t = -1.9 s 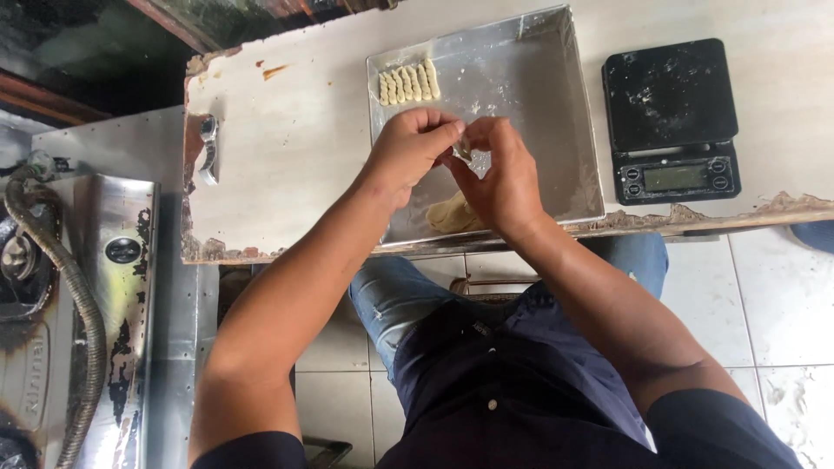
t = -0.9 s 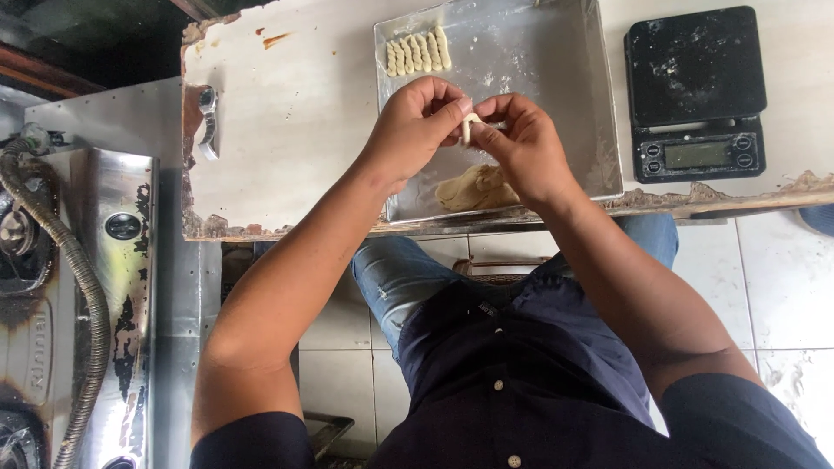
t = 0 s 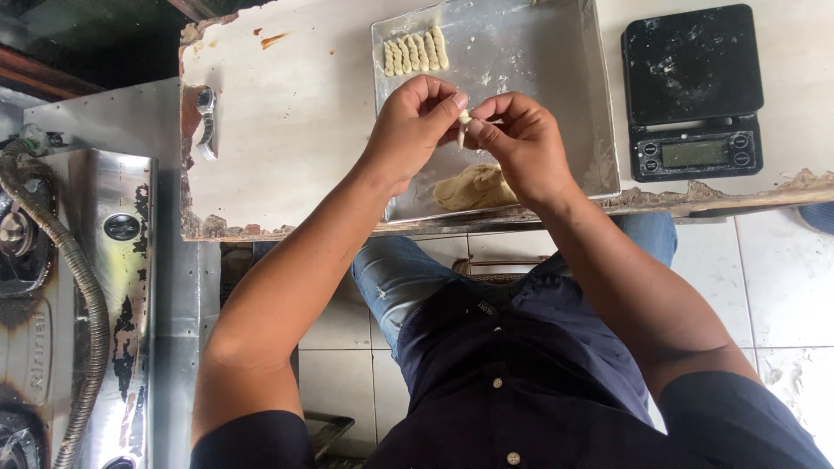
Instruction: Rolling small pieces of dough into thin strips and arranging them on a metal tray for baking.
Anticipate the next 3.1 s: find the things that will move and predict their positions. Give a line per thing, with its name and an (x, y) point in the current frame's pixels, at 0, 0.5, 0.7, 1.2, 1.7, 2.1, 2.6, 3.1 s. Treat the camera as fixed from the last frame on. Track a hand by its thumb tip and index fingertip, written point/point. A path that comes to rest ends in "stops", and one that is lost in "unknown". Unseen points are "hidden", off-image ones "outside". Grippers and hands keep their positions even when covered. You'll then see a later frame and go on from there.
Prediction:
twisted dough strip: (464, 125) (457, 120) (461, 126) (465, 129) (465, 124) (461, 124) (475, 115) (481, 50)
left hand: (462, 98)/(459, 101) (455, 92)/(450, 102) (456, 96)/(452, 104) (454, 96)/(452, 106) (458, 96)/(457, 106) (452, 96)/(452, 107) (461, 115)/(461, 112) (475, 63)/(473, 69)
right hand: (472, 124)/(475, 117) (459, 134)/(464, 122) (467, 130)/(470, 120) (471, 152)/(467, 119) (473, 133)/(481, 119) (470, 148)/(466, 127) (489, 108)/(494, 97) (495, 28)/(504, 5)

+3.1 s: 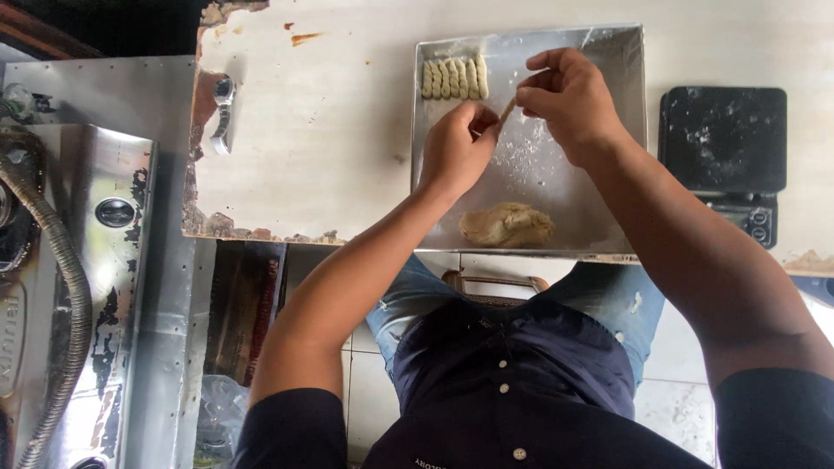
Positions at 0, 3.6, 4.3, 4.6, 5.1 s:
twisted dough strip: (507, 111) hidden hidden (474, 95) (474, 95)
right hand: (522, 91)/(532, 69) (440, 145)/(453, 113) (414, 145)/(426, 113) (478, 165)/(478, 156) (519, 252)/(522, 234)

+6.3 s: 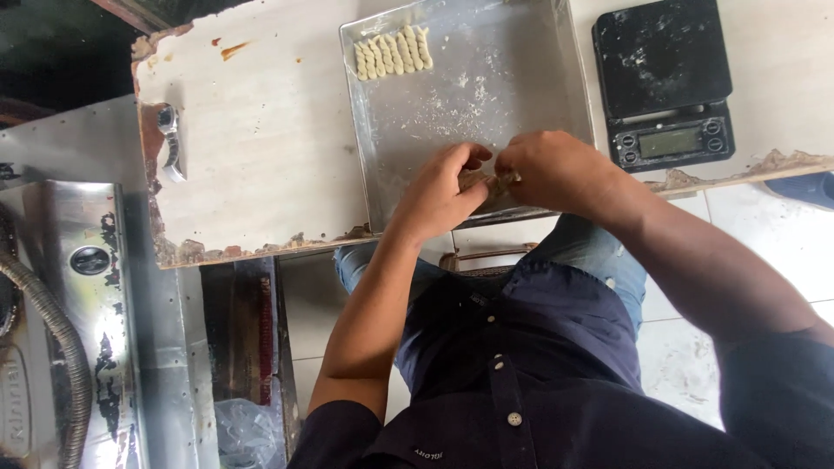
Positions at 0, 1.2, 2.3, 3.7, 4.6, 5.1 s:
small dough piece: (511, 176) (646, 70) (467, 140) stops
left hand: (493, 183)/(487, 152) (498, 180)/(496, 149) (460, 139)/(461, 136) (468, 149)/(463, 137) stops
right hand: (510, 186)/(502, 175) (658, 75)/(652, 64) (465, 150)/(467, 134) (475, 145)/(473, 137) stops

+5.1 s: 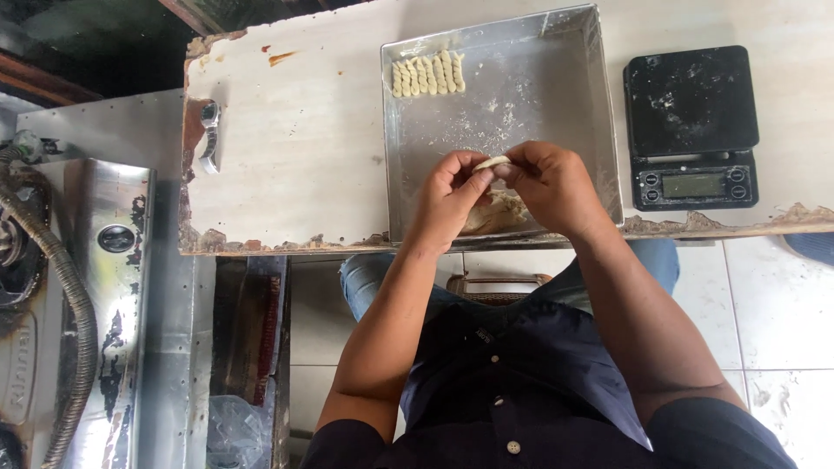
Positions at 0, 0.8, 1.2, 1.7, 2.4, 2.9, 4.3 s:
right hand: (501, 170)/(502, 161) (499, 176)/(509, 134) (504, 170)/(505, 137) (498, 176)/(501, 152) (497, 182)/(507, 125) (505, 167)/(508, 140) (501, 165)/(505, 167)

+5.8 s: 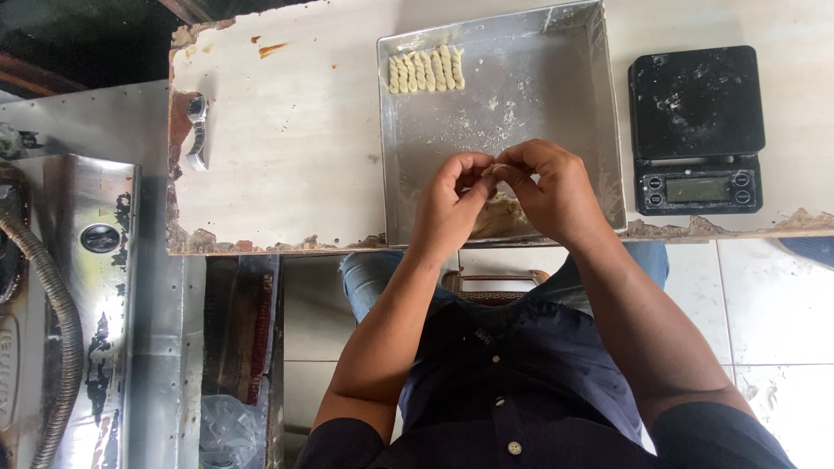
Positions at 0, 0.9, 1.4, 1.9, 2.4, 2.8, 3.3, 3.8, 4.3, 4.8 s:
right hand: (502, 167)/(501, 161) (499, 172)/(502, 163) (497, 168)/(497, 161) (498, 170)/(497, 164) (501, 172)/(503, 160) (494, 170)/(495, 162) (503, 172)/(505, 149) (496, 178)/(505, 142) (505, 170)/(499, 167) (504, 176)/(504, 166)

